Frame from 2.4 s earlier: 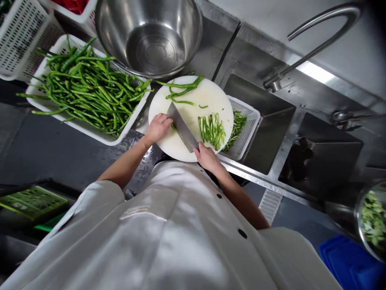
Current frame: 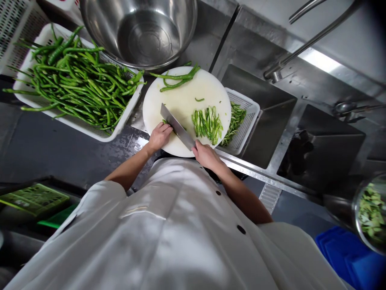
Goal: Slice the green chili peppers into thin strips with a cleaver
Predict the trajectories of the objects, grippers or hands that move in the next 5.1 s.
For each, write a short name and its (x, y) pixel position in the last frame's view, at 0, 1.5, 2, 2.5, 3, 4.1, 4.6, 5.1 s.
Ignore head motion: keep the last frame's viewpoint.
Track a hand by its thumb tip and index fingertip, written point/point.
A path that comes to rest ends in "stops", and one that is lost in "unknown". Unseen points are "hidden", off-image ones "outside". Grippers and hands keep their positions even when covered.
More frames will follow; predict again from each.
steel cleaver: (178, 128) (205, 119) (192, 131) (202, 128) (203, 131) (201, 140) (194, 140) (196, 139)
short green chili piece: (166, 123) (179, 125) hidden hidden hidden hidden hidden hidden
hooked green chili pepper: (176, 85) (176, 85) (182, 77) (154, 68) (172, 118) (175, 125) (177, 132) (179, 135)
long wavy green chili pepper: (172, 77) (172, 77) (168, 75) (173, 94) stops
left hand: (170, 130)/(174, 133) (166, 115)/(170, 115) (187, 83)/(182, 84) (151, 76)/(155, 81) (161, 120)/(162, 118) (171, 124)/(175, 124) (174, 131)/(178, 130) (175, 132)/(179, 134)
right hand: (195, 150)/(196, 148) (210, 151)/(210, 147) (203, 152)/(202, 152) (211, 150)/(208, 149) (213, 158)/(213, 155) (214, 165)/(214, 163) (208, 162)/(208, 159) (209, 163)/(208, 161)

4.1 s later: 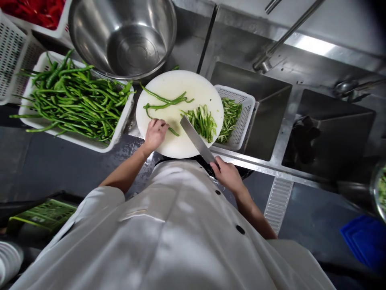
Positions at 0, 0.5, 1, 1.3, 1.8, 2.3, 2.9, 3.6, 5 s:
steel cleaver: (197, 139) (189, 141) (191, 139) (191, 141) (188, 143) (177, 134) (178, 134) (179, 139) (187, 139)
hooked green chili pepper: (169, 128) (172, 135) (175, 138) (175, 138) (177, 139) (172, 136) (170, 135) hidden hidden
left hand: (165, 127)/(169, 128) (169, 134)/(173, 133) (170, 136)/(174, 136) (169, 135)/(175, 135) (169, 135)/(174, 135) (169, 136)/(174, 136) (166, 133)/(171, 134) (148, 109)/(147, 111) (171, 132)/(176, 132)
right hand: (212, 164)/(212, 162) (206, 161)/(207, 158) (206, 161)/(207, 160) (206, 162)/(206, 159) (205, 163)/(207, 161) (196, 156)/(198, 153) (195, 153)/(198, 151) (197, 156)/(198, 157) (201, 160)/(201, 160)

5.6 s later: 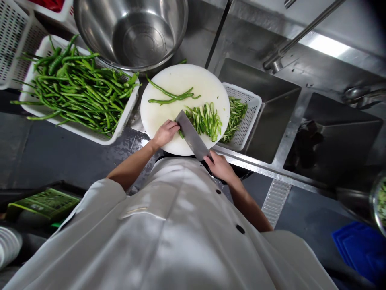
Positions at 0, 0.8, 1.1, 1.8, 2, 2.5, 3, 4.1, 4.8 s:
steel cleaver: (192, 135) (187, 129) (196, 126) (198, 128) (199, 128) (196, 137) (194, 139) (180, 128) (198, 138)
slender green chili pepper: (171, 101) (171, 101) (171, 101) (161, 109) (165, 97) (169, 125) stops
left hand: (176, 128)/(181, 130) (178, 130)/(180, 133) (172, 113)/(173, 114) (154, 101)/(156, 104) (159, 98)/(159, 99) (167, 123)/(170, 123) (169, 127)/(172, 127) (166, 127)/(171, 128) (184, 133)/(185, 134)
right hand: (205, 157)/(205, 158) (198, 152)/(198, 153) (206, 151)/(205, 151) (209, 150)/(208, 151) (209, 151)/(208, 151) (210, 160)/(211, 158) (211, 161)/(213, 158) (193, 147)/(196, 143) (213, 161)/(216, 158)

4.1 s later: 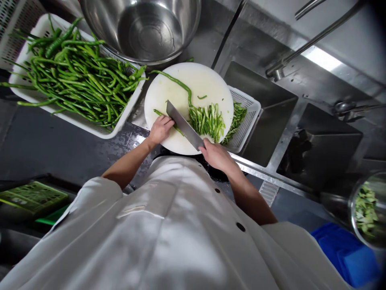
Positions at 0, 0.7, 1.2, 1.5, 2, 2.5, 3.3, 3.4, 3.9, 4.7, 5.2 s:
steel cleaver: (185, 126) (202, 137) (191, 125) (201, 131) (200, 129) (193, 136) (186, 133) (178, 126) (181, 137) (182, 114) (194, 135)
slender green chili pepper: (170, 122) (173, 121) (173, 121) (169, 118) (173, 125) (178, 129) (175, 130) (172, 129) (183, 128) hidden hidden
long wavy green chili pepper: (178, 81) (178, 81) (178, 81) (178, 81) (178, 81) (178, 81) (178, 81) (178, 81) (177, 81) (162, 113) (173, 123)
left hand: (169, 124)/(174, 125) (187, 132)/(188, 133) (186, 132)/(188, 134) (163, 116)/(166, 114) (165, 120)/(168, 120) (172, 127)/(176, 127) (171, 128)/(175, 129) (171, 129)/(174, 131) (173, 84)/(177, 83) (163, 114)/(164, 114) (172, 126)/(176, 127)
right hand: (197, 146)/(199, 142) (215, 161)/(217, 158) (205, 151)/(206, 149) (216, 157)/(216, 154) (211, 152)/(211, 151) (211, 159)/(212, 156) (199, 153)/(202, 152) (194, 149)/(196, 147) (199, 156)/(199, 156) (195, 137)/(198, 134) (209, 160)/(210, 156)

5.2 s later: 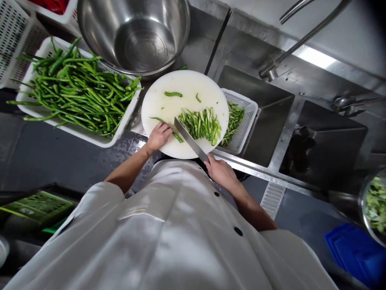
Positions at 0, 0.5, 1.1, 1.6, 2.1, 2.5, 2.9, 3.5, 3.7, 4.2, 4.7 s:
steel cleaver: (191, 140) (185, 137) (173, 126) (179, 133) (177, 132) (178, 120) (197, 125) (175, 134) (174, 132) (181, 142) (183, 138)
long wavy green chili pepper: (170, 129) (170, 129) (166, 126) (167, 128) (167, 128) (164, 125) (173, 126) (159, 129) (160, 133) (169, 136) hidden
left hand: (169, 132)/(174, 132) (169, 131)/(174, 132) (169, 132)/(173, 134) (159, 124)/(164, 125) (160, 124)/(164, 125) (159, 124)/(164, 123) (167, 126)/(173, 126) (152, 127)/(157, 126) (158, 132)/(161, 133) (167, 133)/(168, 136) (160, 112)/(163, 114)
right hand: (206, 164)/(208, 160) (198, 157)/(201, 154) (189, 149)/(192, 144) (192, 153)/(195, 149) (191, 153)/(195, 150) (191, 144)/(194, 141) (207, 154)/(208, 152) (189, 159)/(192, 155) (189, 154)/(192, 151) (199, 165)/(202, 162) (198, 161)/(199, 158)

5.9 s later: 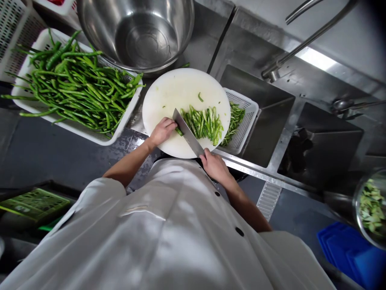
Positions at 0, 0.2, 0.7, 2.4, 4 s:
steel cleaver: (188, 133) (191, 134) (185, 126) (178, 137) (231, 124)
long green chili pepper: (186, 65) (186, 65) (186, 65) (230, 37) (175, 126)
left hand: (175, 127)/(178, 128) (176, 126)/(178, 128) (175, 125)/(179, 127) (234, 30)/(233, 37) (177, 134)/(180, 133)
right hand: (201, 157)/(203, 153) (207, 159)/(209, 156) (198, 149)/(201, 144) (196, 157)/(194, 157) (235, 148)/(234, 147)

